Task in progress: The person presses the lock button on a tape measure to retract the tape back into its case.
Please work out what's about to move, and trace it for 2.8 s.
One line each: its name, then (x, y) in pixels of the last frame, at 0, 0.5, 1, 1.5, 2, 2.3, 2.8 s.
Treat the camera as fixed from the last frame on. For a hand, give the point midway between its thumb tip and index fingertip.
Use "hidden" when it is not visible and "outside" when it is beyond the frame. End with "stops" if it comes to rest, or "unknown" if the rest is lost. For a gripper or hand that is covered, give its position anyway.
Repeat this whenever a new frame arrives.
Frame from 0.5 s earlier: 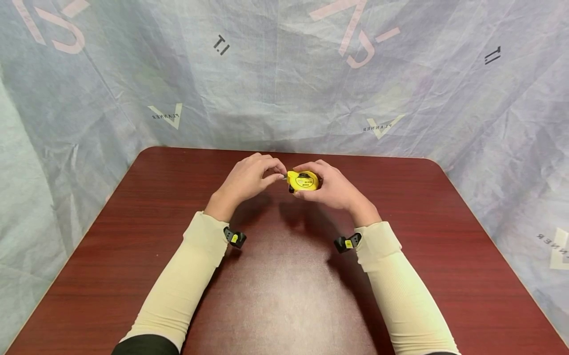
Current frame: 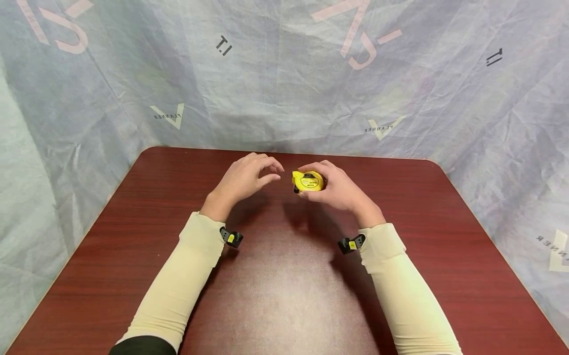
yellow tape measure: (308, 181) (317, 181) (332, 182) (352, 187) (371, 201) (379, 204) (384, 208)
left hand: (281, 176) (276, 177) (267, 180) (252, 182) (231, 184) (224, 185) (222, 185)
right hand: (300, 184) (309, 184) (325, 185) (346, 189) (367, 202) (375, 205) (381, 207)

